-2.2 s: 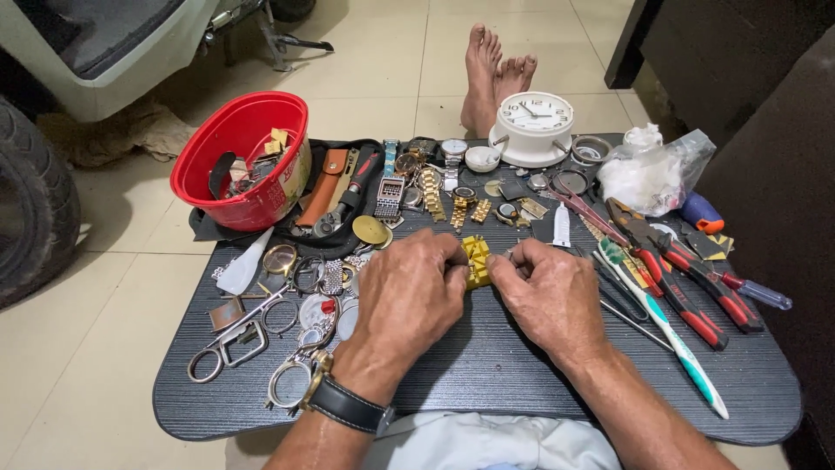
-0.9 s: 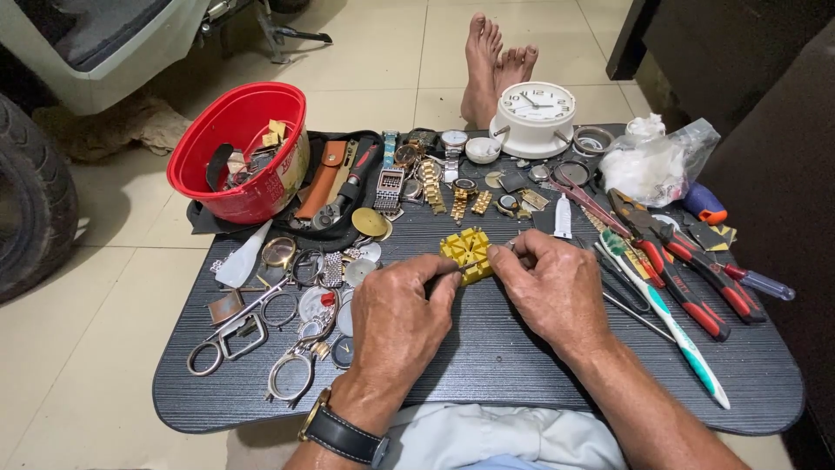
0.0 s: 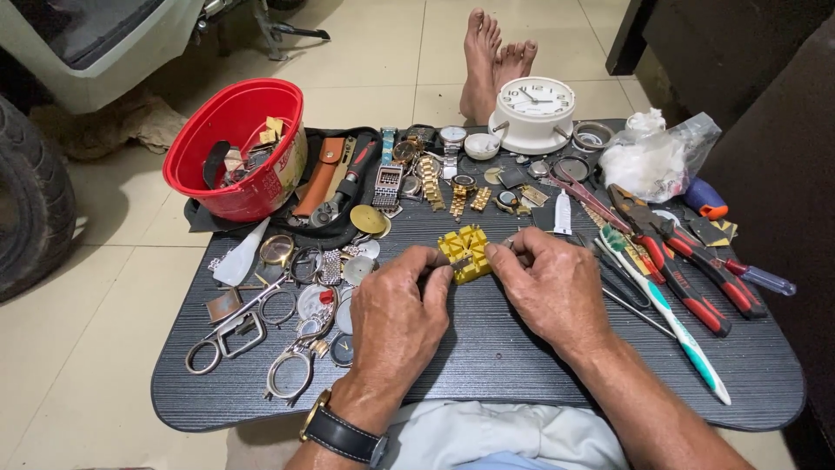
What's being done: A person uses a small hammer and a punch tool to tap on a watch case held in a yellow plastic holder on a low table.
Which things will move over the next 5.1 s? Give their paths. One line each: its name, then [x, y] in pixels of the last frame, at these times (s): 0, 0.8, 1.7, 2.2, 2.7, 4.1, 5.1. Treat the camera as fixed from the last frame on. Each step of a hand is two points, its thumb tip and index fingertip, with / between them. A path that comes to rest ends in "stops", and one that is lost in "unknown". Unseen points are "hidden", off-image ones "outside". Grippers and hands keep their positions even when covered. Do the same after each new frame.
thin metal punch tool: [510, 244] [506, 258] [506, 255] [519, 241] [500, 239] [484, 240] [472, 251]
left hand: [443, 274]/[441, 270] [440, 274]/[436, 269] [438, 282]/[450, 268] [436, 284]/[452, 273] [435, 284]/[451, 270] [452, 271]/[462, 259] [468, 266]/[468, 264]
right hand: [495, 253]/[507, 268] [496, 268]/[500, 269] [496, 266]/[499, 268] [501, 249]/[502, 245] [482, 246]/[479, 260] [473, 243]/[478, 250] [549, 246]/[561, 248]

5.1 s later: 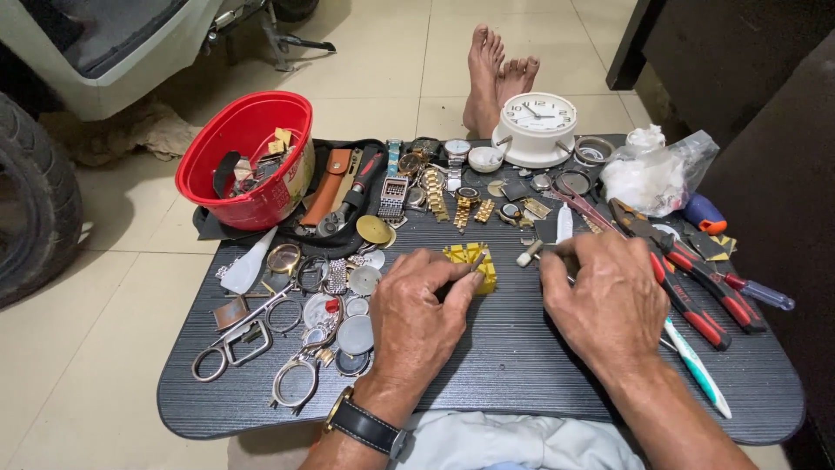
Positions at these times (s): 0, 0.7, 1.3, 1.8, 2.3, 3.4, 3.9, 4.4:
small hammer with thin metal handle: [600, 300] [551, 288] [549, 277] [551, 281] [514, 276] [524, 284] stops
left hand: [473, 277]/[473, 274] [471, 277]/[470, 273] [472, 279]/[469, 273] [471, 281]/[469, 275] [466, 281]/[466, 281] [461, 289]/[463, 281] [459, 287]/[461, 284] [449, 294]/[465, 277]
right hand: [552, 258]/[564, 259] [530, 265]/[530, 253] [525, 256]/[522, 241] [529, 256]/[521, 245] [473, 272]/[476, 255] [491, 248]/[491, 260] stops

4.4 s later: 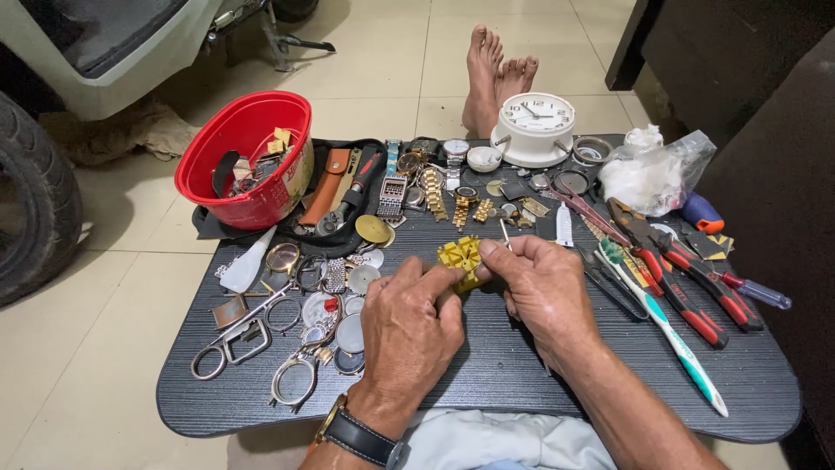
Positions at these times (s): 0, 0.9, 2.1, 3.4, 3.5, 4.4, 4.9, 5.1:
yellow plastic holder block: [462, 261] [463, 259] [472, 260] [469, 258] [469, 256] [469, 257] [472, 252] [471, 245]
left hand: [445, 293]/[461, 276] [449, 292]/[463, 276] [456, 283]/[465, 273] [454, 288]/[468, 273] [453, 288]/[468, 272] [452, 289]/[468, 273] [473, 270]/[472, 263] [476, 270]/[481, 262]

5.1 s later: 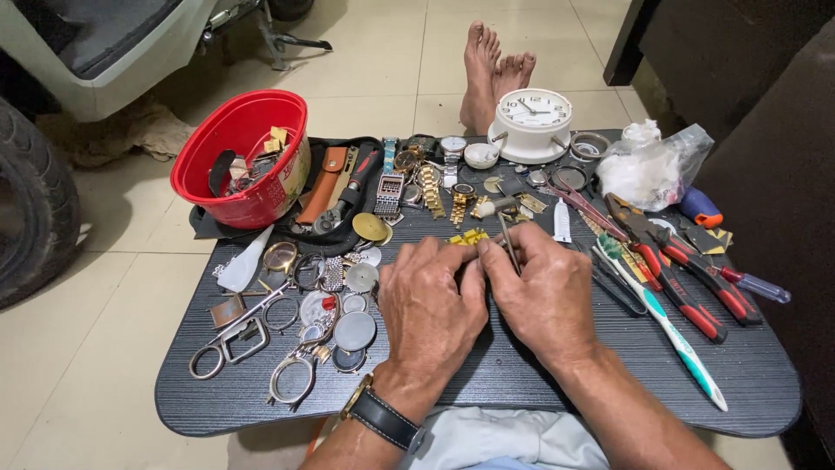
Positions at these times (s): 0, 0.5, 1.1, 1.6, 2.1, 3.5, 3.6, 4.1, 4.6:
yellow plastic holder block: [468, 242] [472, 251] [474, 258] stops
small hammer with thin metal handle: [521, 277] [531, 288] stops
left hand: [473, 267]/[479, 258] [472, 273]/[477, 259] [458, 278]/[461, 263] [462, 281]/[466, 274] [462, 281]/[471, 272] [458, 278]/[471, 270] [457, 279]/[470, 268] [452, 285]/[463, 272] [402, 255]/[400, 243]

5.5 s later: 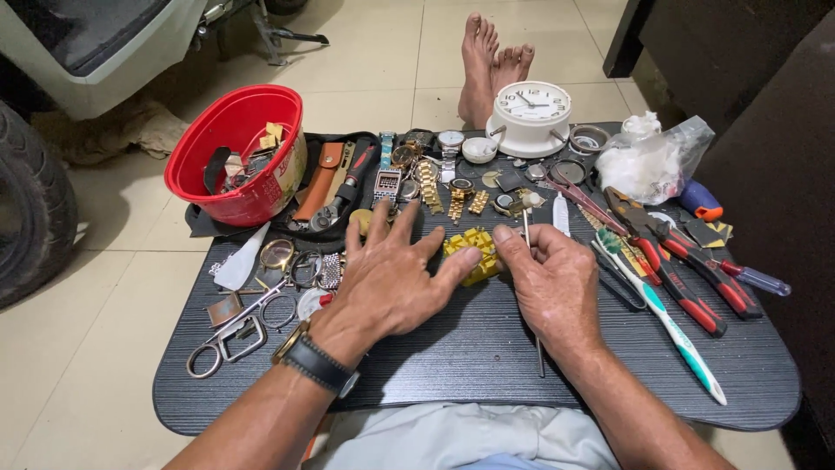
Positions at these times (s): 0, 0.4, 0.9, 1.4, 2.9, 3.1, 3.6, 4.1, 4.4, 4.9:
left hand: [470, 249]/[440, 234] [433, 214]/[437, 236] [469, 264]/[462, 256] [456, 192]/[449, 180] [456, 249]/[457, 250] [461, 264]/[460, 262] [459, 269]/[461, 264] stops

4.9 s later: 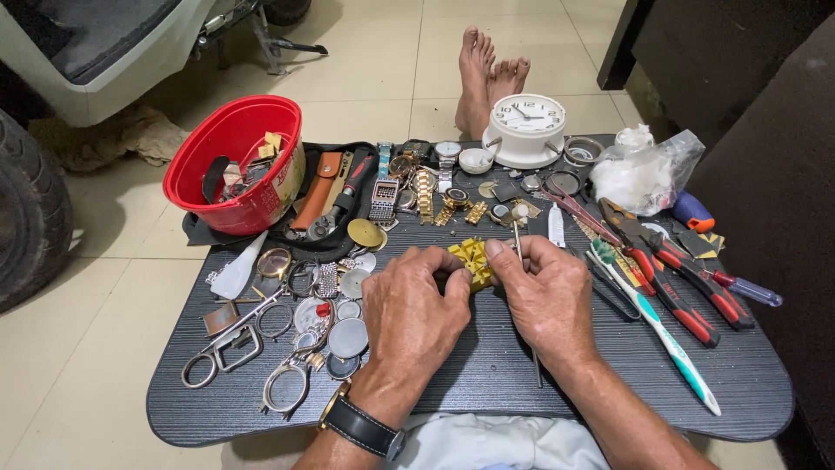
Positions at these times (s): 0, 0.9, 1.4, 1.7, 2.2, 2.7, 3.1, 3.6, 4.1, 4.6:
yellow plastic holder block: [472, 264] [464, 249] [473, 259] [473, 264] stops
small hammer with thin metal handle: [527, 296] [509, 284] [522, 300] [533, 307] [524, 309] [526, 311] [528, 301] [522, 305] stops
silver watch with metal link band: hidden hidden hidden hidden [434, 292] [455, 268] [466, 257] [465, 265] [467, 266] hidden
left hand: [461, 278]/[460, 273] [467, 278]/[472, 271] [469, 266]/[475, 269] [442, 252]/[450, 240] [449, 287]/[447, 257] [445, 275]/[445, 277] [451, 262]/[465, 263] [454, 269]/[465, 260] [464, 264]/[467, 266] [453, 273]/[458, 269]
right hand: [490, 244]/[493, 256] [472, 253]/[480, 264] [493, 246]/[487, 255] [505, 268]/[507, 261] [495, 264]/[503, 260] [498, 265]/[503, 266] [488, 269]/[486, 238] [473, 273]/[474, 247] [470, 273]/[473, 259] [470, 278]/[470, 265]

